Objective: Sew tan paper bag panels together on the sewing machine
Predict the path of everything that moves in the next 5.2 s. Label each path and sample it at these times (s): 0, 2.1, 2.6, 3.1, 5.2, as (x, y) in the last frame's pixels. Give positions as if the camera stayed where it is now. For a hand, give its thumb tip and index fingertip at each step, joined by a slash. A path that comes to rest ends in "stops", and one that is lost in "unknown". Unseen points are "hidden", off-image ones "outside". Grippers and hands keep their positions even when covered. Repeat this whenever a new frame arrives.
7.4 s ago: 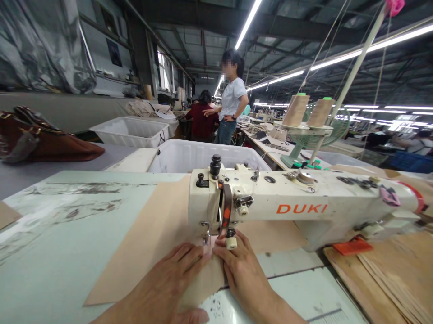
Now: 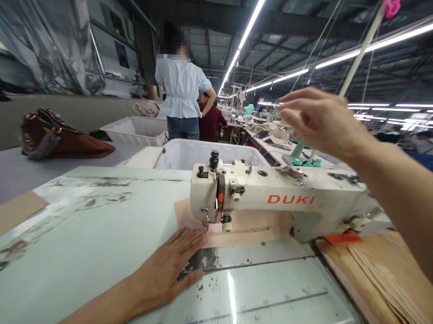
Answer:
tan bag panel with zipper: (233, 227) (231, 228) (232, 225) (232, 224) outside

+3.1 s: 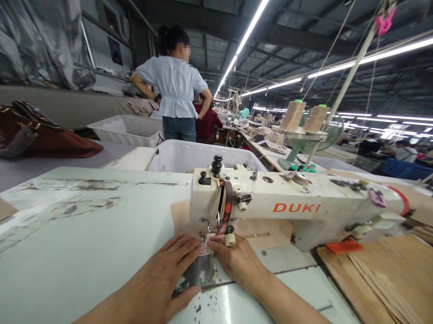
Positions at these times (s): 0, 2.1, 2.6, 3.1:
tan bag panel with zipper: (233, 232) outside outside outside
right hand: (216, 249)/(206, 245) outside outside outside

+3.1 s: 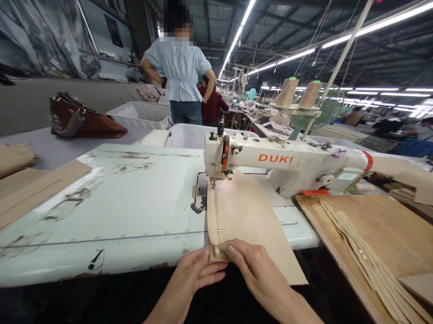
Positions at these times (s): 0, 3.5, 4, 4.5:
tan bag panel with zipper: (245, 223) (236, 202) (237, 195) (239, 199)
right hand: (229, 250)/(223, 264) (216, 210)/(215, 215) (219, 195)/(214, 196) (221, 192)/(220, 191)

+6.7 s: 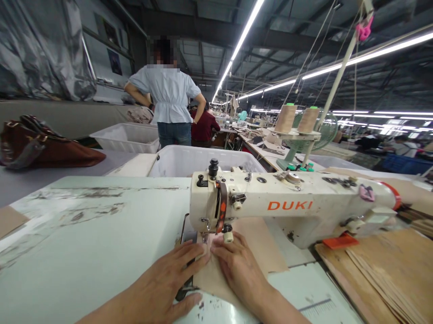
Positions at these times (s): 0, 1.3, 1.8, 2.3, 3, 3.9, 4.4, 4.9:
tan bag panel with zipper: (237, 252) (234, 245) (233, 247) (230, 287) (252, 280) (254, 271) (255, 283) hidden
left hand: (193, 292)/(211, 258) (203, 282)/(215, 247) (206, 284)/(215, 249) (191, 264)/(200, 250) (195, 276)/(208, 252) (197, 278)/(211, 249) (198, 279)/(211, 251) unknown
right hand: (221, 256)/(206, 250) (224, 251)/(211, 246) (225, 248)/(218, 250) (252, 253)/(256, 254) (217, 265)/(207, 245) (215, 256)/(208, 238) (220, 253)/(222, 234) outside/(238, 296)

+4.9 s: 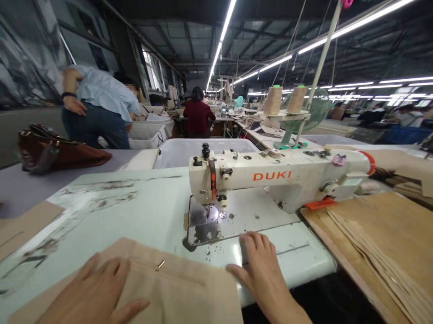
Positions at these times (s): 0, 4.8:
right hand: (231, 267)/(234, 244) (363, 232)/(373, 242)

